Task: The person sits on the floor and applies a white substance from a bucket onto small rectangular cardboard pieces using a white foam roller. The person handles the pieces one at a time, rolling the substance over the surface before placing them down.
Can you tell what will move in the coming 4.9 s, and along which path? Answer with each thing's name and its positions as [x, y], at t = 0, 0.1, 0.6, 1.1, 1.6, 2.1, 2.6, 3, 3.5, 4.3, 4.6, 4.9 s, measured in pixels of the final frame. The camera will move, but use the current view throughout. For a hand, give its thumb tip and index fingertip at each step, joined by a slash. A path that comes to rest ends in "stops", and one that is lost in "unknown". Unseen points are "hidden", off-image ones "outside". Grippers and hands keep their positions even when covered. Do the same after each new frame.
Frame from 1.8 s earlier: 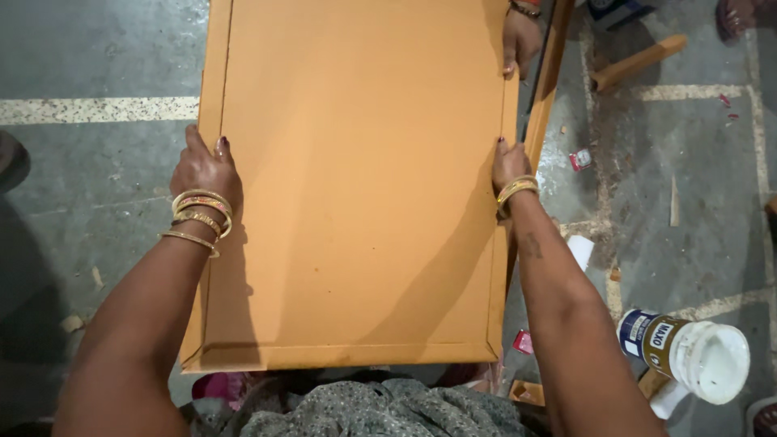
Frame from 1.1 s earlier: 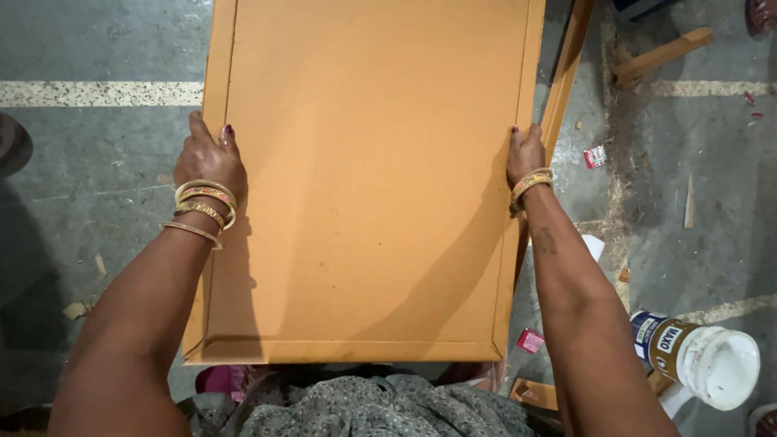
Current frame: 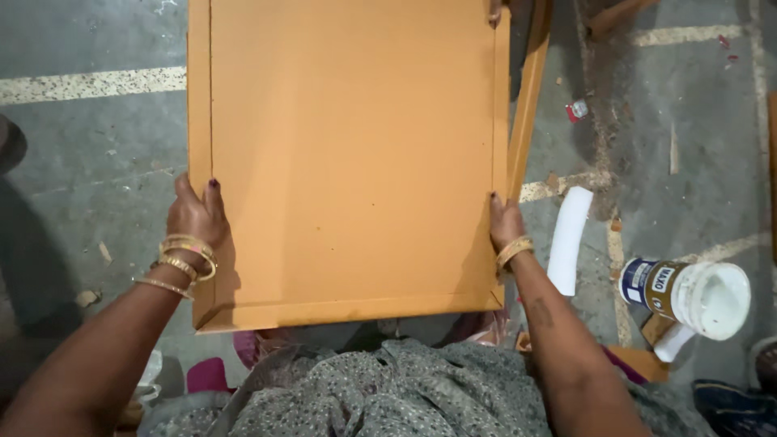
large tan cardboard panel with folded edges: [348, 155] [350, 160] [369, 147] [368, 137] [364, 144] [382, 171] [362, 162] [370, 162] [385, 160] [378, 173] [381, 170] [384, 162]
left hand: [215, 183]/[185, 172] [212, 168]/[184, 163] [208, 73]/[197, 82] [199, 56]/[175, 36] [218, 200]/[189, 171] [227, 237]/[199, 217] [229, 137]/[202, 122] [252, 124]/[231, 99] [258, 223]/[231, 211] [243, 267]/[211, 253] [247, 218]/[212, 201] [251, 162]/[215, 143]
right hand: [495, 194]/[499, 201] [494, 176]/[500, 188] [504, 87]/[507, 113] [493, 89]/[497, 112] [491, 207]/[490, 215] [510, 225]/[508, 239] [507, 118]/[510, 138] [504, 115]/[509, 131] [517, 228]/[516, 235] [516, 249]/[528, 248] [517, 214]/[525, 225] [528, 153]/[533, 167]

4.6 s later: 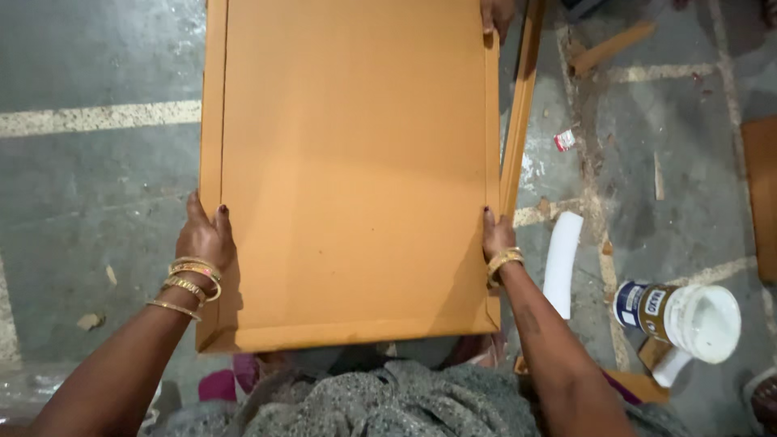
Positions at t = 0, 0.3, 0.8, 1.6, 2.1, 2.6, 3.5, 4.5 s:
large tan cardboard panel with folded edges: [352, 168] [355, 160] [349, 152] [357, 146] [352, 154] [358, 142] [367, 138] [367, 111]
left hand: [222, 211]/[191, 197] [225, 158]/[192, 143] [215, 93]/[191, 93] [220, 85]/[201, 79] [235, 97]/[218, 78] [226, 210]/[196, 185] [234, 210]/[206, 187] [231, 195]/[205, 172]
right hand: [487, 209]/[497, 220] [494, 150]/[502, 165] [485, 88]/[491, 100] [480, 91]/[490, 109] [484, 109]/[494, 113] [495, 207]/[505, 214] [505, 122]/[515, 128] [494, 225]/[504, 235]

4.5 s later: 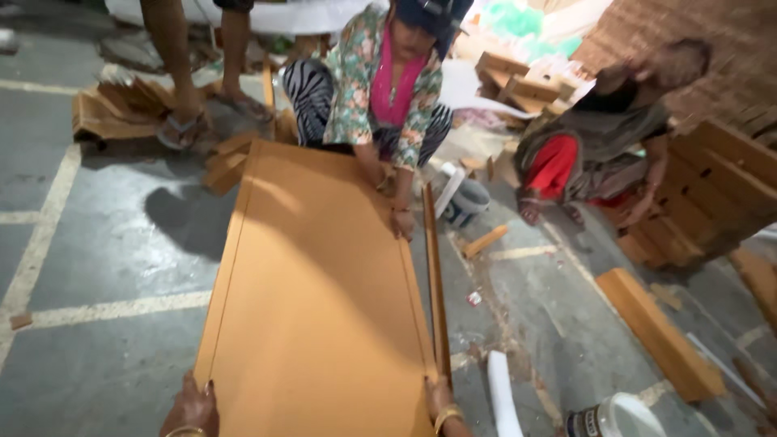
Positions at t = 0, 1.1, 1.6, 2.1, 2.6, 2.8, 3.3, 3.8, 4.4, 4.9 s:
large tan cardboard panel with folded edges: [318, 297] [324, 280] [336, 285] [321, 282] [322, 286] [322, 298] [343, 327] [343, 315] [346, 308] [321, 260]
left hand: [213, 377]/[193, 362] [211, 379]/[192, 365] [219, 370]/[199, 354] [212, 374]/[186, 360] [211, 370]/[185, 364] [211, 358]/[190, 361] [218, 318]/[200, 322] [221, 300]/[205, 295] [224, 304]/[205, 296] [193, 343]/[168, 331]
right hand: [421, 367]/[434, 375] [421, 304]/[433, 315] [424, 272]/[430, 283] [424, 325]/[437, 329] [431, 332]/[443, 348] [428, 319]/[441, 334] [441, 304]/[452, 322] [438, 297]/[450, 313] [440, 301]/[452, 311] [431, 321]/[442, 345]

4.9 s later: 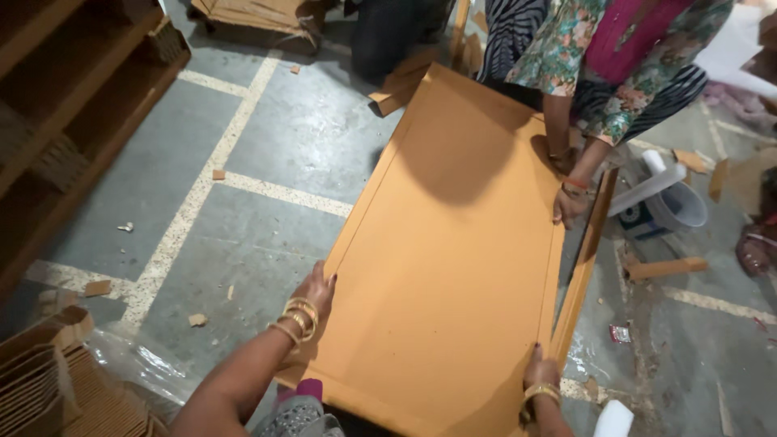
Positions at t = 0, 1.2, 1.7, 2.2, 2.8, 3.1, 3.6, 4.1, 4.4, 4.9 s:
large tan cardboard panel with folded edges: [447, 243] [455, 258] [455, 280] [446, 293] [451, 289] [456, 285] [469, 293] [474, 298] [477, 290] [472, 292]
left hand: [333, 277]/[319, 260] [353, 257]/[336, 257] [370, 213]/[355, 198] [358, 262]/[340, 249] [354, 299]/[341, 283] [365, 283]/[349, 280] [384, 257]/[367, 259] [403, 231]/[388, 212] [399, 258]/[378, 241] [379, 310]/[363, 301]
right hand: [535, 337]/[538, 363] [561, 315]/[568, 334] [569, 270]/[574, 292] [560, 309]/[569, 323] [566, 351]/[576, 362] [573, 321]/[582, 336] [582, 266]/[589, 281] [588, 261]/[593, 269] [589, 308]/[598, 316] [575, 366]/[583, 374]

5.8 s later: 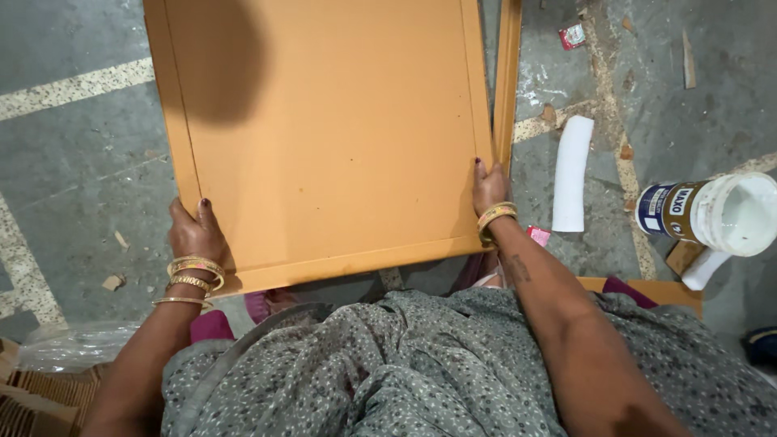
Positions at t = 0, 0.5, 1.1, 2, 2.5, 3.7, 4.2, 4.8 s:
large tan cardboard panel with folded edges: [330, 127] [329, 122] [336, 109] [322, 95] [318, 102] [315, 100] [322, 107] [194, 216]
left hand: [205, 202]/[184, 197] [202, 196]/[170, 170] [203, 128]/[183, 125] [220, 125]/[189, 105] [210, 118]/[179, 97] [218, 151]/[176, 128] [318, 252]/[315, 214] [345, 253]/[330, 207]
right hand: [479, 160]/[489, 167] [479, 160]/[491, 167] [476, 52]/[489, 65] [462, 25]/[476, 36] [457, 26]/[470, 40] [449, 154]/[483, 130] [336, 248]/[337, 207] [344, 139]/[327, 112]

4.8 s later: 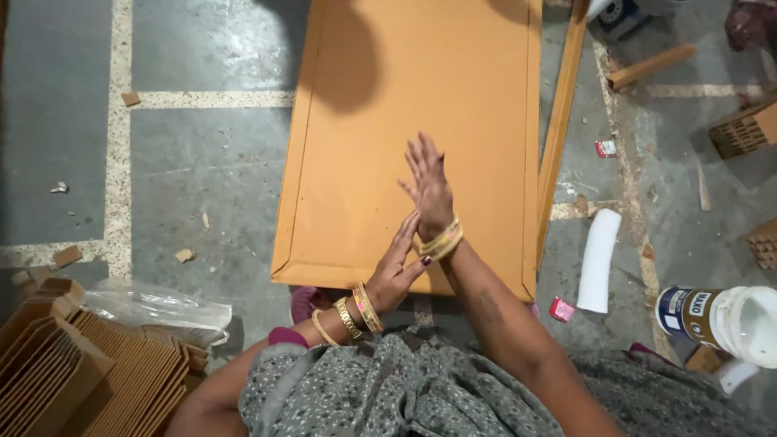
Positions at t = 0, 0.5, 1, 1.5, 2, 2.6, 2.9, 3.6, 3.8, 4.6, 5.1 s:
bunch of small folded cardboard pieces: hidden [130, 422] [130, 422] [130, 422] [130, 422] [124, 399] [132, 398] [132, 402] [130, 400] [128, 395] [130, 388]
left hand: [424, 258]/[415, 218] [326, 212]/[314, 180] [333, 250]/[309, 213] [282, 244]/[267, 205] [169, 325]/[167, 290] [144, 427]/[101, 418] [133, 423]/[109, 414] [114, 421]/[103, 409] [114, 419]/[99, 406] [118, 409]/[102, 399] [112, 415]/[104, 405]
right hand: [442, 161]/[424, 141] [326, 253]/[324, 221] [307, 214]/[303, 184] [242, 253]/[233, 213] [158, 346]/[96, 285] [339, 224]/[337, 227] [376, 233]/[375, 231] [395, 248]/[391, 245] [396, 250]/[393, 246] [389, 253]/[387, 248] [363, 296]/[362, 282]

